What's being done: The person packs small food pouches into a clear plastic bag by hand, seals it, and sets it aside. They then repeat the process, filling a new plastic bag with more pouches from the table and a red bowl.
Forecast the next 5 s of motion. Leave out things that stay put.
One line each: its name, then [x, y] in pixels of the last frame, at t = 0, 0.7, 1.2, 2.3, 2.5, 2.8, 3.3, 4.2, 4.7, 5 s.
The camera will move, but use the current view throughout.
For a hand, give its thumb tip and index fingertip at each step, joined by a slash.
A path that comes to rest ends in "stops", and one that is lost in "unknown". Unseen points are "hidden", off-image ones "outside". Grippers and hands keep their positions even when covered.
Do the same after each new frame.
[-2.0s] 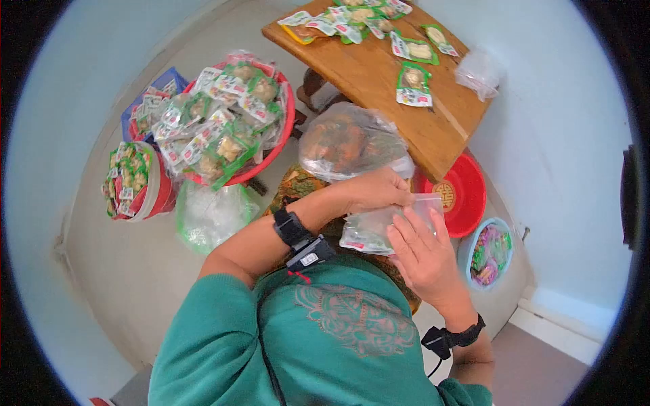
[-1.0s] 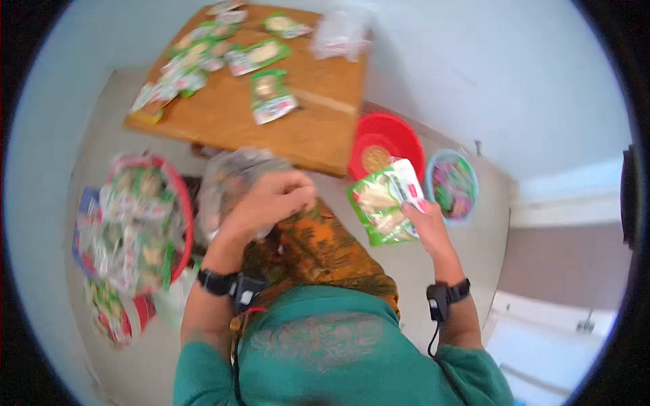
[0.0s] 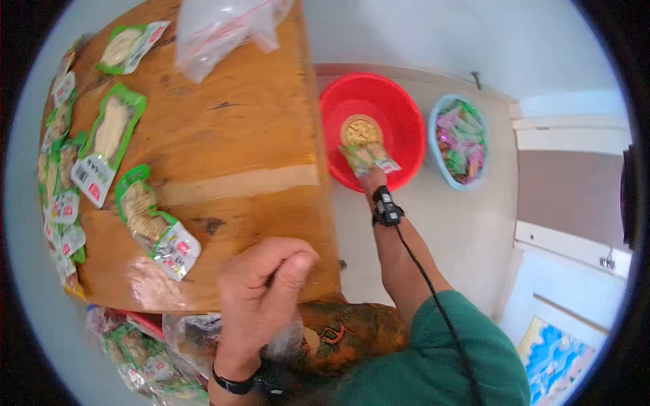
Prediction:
clear zip bag packed with green pouches: [368, 158] [372, 193] [379, 204] stops
pack of clear zip bags: [229, 28] [229, 28] [229, 28] [167, 36] [135, 65] [135, 69] [143, 62] [133, 72] [177, 46] [164, 38]
clear zip bag: hidden hidden hidden hidden hidden hidden hidden hidden [105, 346] [77, 340]
left hand: [303, 254]/[304, 258] [309, 253]/[308, 253] [287, 279]/[295, 283] [155, 168]/[147, 137] [159, 164]/[155, 128] [166, 157]/[165, 130] [169, 151]/[160, 122] [171, 207]/[165, 211] [81, 332]/[85, 326] [76, 352]/[81, 347]
right hand: [370, 165]/[370, 160] [368, 180]/[371, 175] [361, 100]/[365, 82] [219, 90]/[199, 56] [196, 136]/[166, 98] [190, 159]/[149, 122] [190, 110]/[181, 59] [203, 100]/[205, 82] [220, 90]/[218, 76] [201, 107]/[213, 67]

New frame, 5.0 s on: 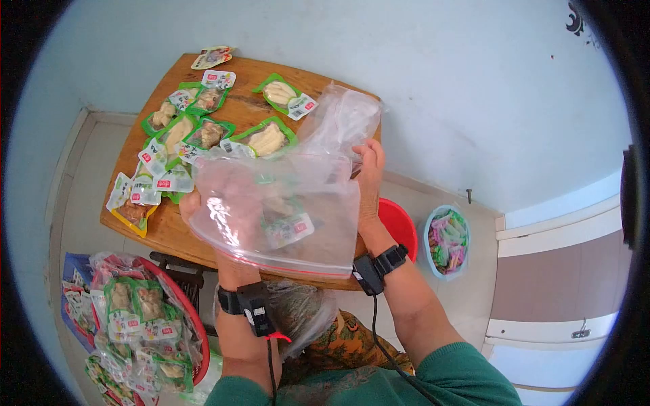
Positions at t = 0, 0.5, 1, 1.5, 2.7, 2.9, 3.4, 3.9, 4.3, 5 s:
pack of clear zip bags: [340, 124] [332, 114] [344, 109] stops
clear zip bag: [276, 213] [217, 212] [283, 245] [319, 324] [332, 372] [333, 366] [334, 362] [335, 370] [333, 379] [342, 392]
left hand: [243, 225]/[256, 224] [220, 254]/[234, 255] [224, 253]/[242, 257] [234, 310]/[244, 305] [289, 374]/[298, 375] [277, 375]/[289, 374] [288, 368]/[293, 369] [342, 374]/[342, 369] [337, 379]/[341, 377] [333, 388]/[343, 382]
right hand: [340, 165]/[355, 151] [335, 137]/[337, 118] [340, 218]/[352, 165] [403, 298]/[400, 298] [387, 328]/[390, 327] [395, 310]/[399, 310] [415, 294]/[427, 289] [333, 375]/[339, 364] [342, 380]/[341, 370] [353, 379]/[347, 373]

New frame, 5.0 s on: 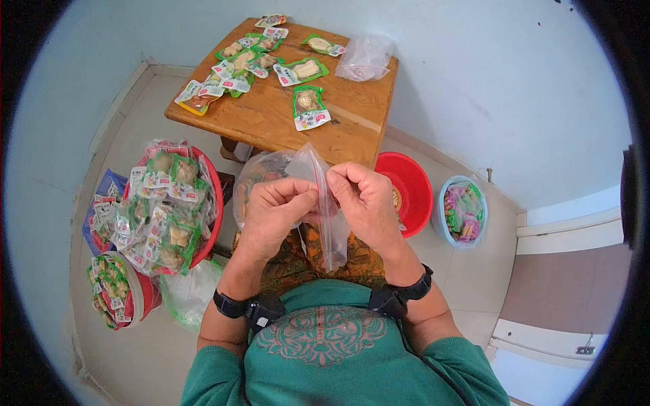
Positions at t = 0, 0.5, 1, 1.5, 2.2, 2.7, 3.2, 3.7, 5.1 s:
clear zip bag: [321, 203] [327, 197] [331, 198] [340, 167] [308, 133] [258, 132] [249, 110] [252, 96] [250, 105]
green pouch of brown food: [309, 108] [309, 108] [309, 108] [309, 108] [309, 108] [309, 108] [309, 108] [308, 107] [293, 52]
left hand: [313, 191]/[324, 193] [317, 185]/[323, 189] [318, 190]/[322, 195] [288, 182]/[285, 181] [293, 174]/[291, 171] [240, 155]/[234, 134] [265, 109]/[260, 111] [269, 74]/[265, 71] [284, 95]/[283, 97]
right hand: [331, 178]/[328, 179] [329, 198]/[331, 187] [347, 187]/[346, 186] [386, 178]/[391, 169] [333, 203]/[336, 189] [301, 133]/[305, 132] [286, 126]/[288, 125] [314, 114]/[325, 109] [280, 75]/[302, 70]

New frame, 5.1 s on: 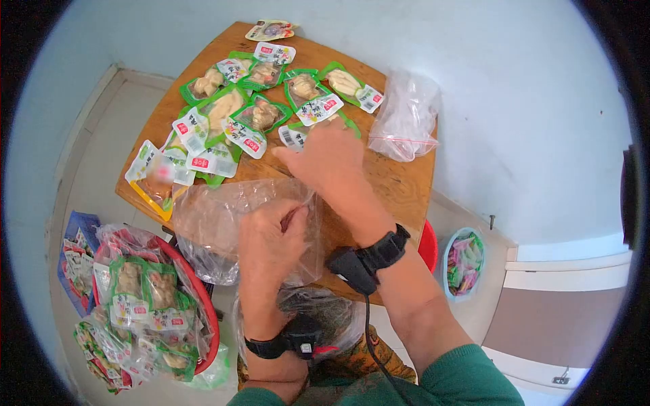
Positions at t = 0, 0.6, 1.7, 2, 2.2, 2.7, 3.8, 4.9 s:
clear zip bag: [244, 225] [253, 221] [287, 217] [289, 217] [290, 220] [284, 217] [297, 217] [281, 225]
green pouch of pale food: [319, 132] [392, 191] [297, 232] [309, 221] [311, 229] [287, 219] [281, 221] [264, 235]
left hand: [302, 212]/[297, 209] [309, 204]/[305, 198] [368, 219]/[367, 211] [368, 219]/[366, 209] [367, 221]/[366, 210] [365, 221]/[365, 212] [385, 245]/[396, 231] [360, 217]/[358, 210]
right hand: [286, 147]/[322, 137] [437, 192]/[418, 184] [342, 233]/[337, 218] [354, 230]/[343, 214] [360, 228]/[348, 217] [336, 239]/[331, 225] [318, 271]/[322, 246] [364, 103]/[364, 96]

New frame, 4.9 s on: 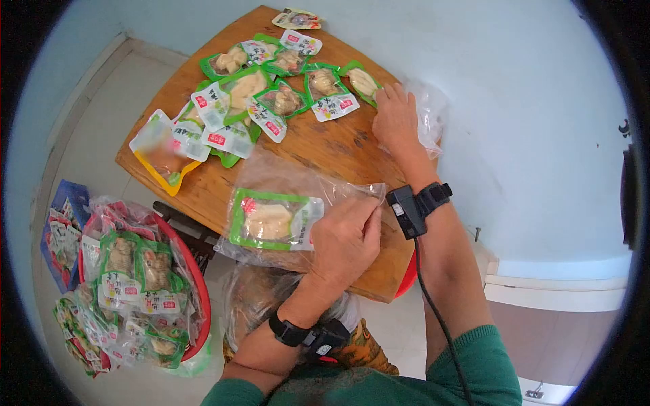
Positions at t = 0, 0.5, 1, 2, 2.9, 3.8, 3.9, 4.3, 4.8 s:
green pouch of pale food: [366, 84] [423, 134] [397, 241] [311, 199] [299, 187] [268, 185] [267, 186] [271, 186] [278, 183]
left hand: [375, 211]/[374, 205] [369, 209]/[370, 203] [372, 214]/[376, 203] [383, 217]/[390, 203] [378, 213]/[383, 199] [374, 208]/[379, 194] [367, 208]/[371, 190] [359, 222]/[361, 203] [370, 234]/[368, 218]
right hand: [381, 105]/[382, 98] [464, 134]/[457, 132] [431, 232]/[425, 226] [360, 211]/[349, 204] [356, 187]/[342, 183] [366, 198]/[358, 198] [388, 187]/[382, 187] [236, 123]/[266, 105] [215, 114]/[233, 110]

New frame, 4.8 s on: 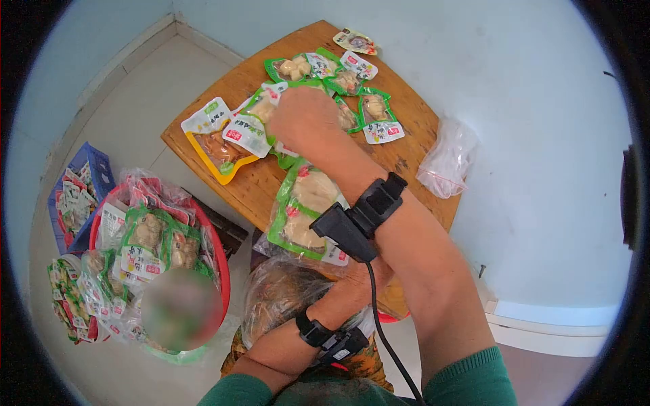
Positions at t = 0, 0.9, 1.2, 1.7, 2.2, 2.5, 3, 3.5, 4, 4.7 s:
clear zip bag: [320, 218] [347, 225] [355, 229] [351, 228] [352, 229] [354, 229] [352, 230] [350, 231] [342, 227] [331, 223]
green pouch of pale food: [308, 233] [319, 237] [323, 237] [324, 238] [322, 237] [322, 237] [305, 229] hidden hidden hidden
green pouch of pale food: [320, 192] [334, 197] [339, 198] [339, 200] [336, 200] [338, 201] [338, 199] [336, 202] [333, 199] [328, 196]
green pouch of pale food: [305, 93] [459, 203] [464, 231] [423, 259] [436, 255] [420, 264] [331, 239] [316, 239] stops
left hand: [396, 253]/[395, 238] [402, 226]/[403, 222] [401, 221]/[400, 218] [407, 224]/[405, 219] [409, 229]/[411, 225] [413, 236]/[416, 232] [420, 240]/[424, 232] [421, 242]/[423, 234] [414, 230]/[413, 225] [402, 239]/[399, 234]
right hand: [278, 115]/[294, 116] [483, 218]/[474, 202] [480, 248]/[474, 234] [435, 275]/[433, 262] [448, 276]/[450, 261] [433, 279]/[435, 263] [372, 257]/[382, 229] [369, 257]/[376, 235] [388, 247]/[385, 237] [307, 112]/[314, 87]

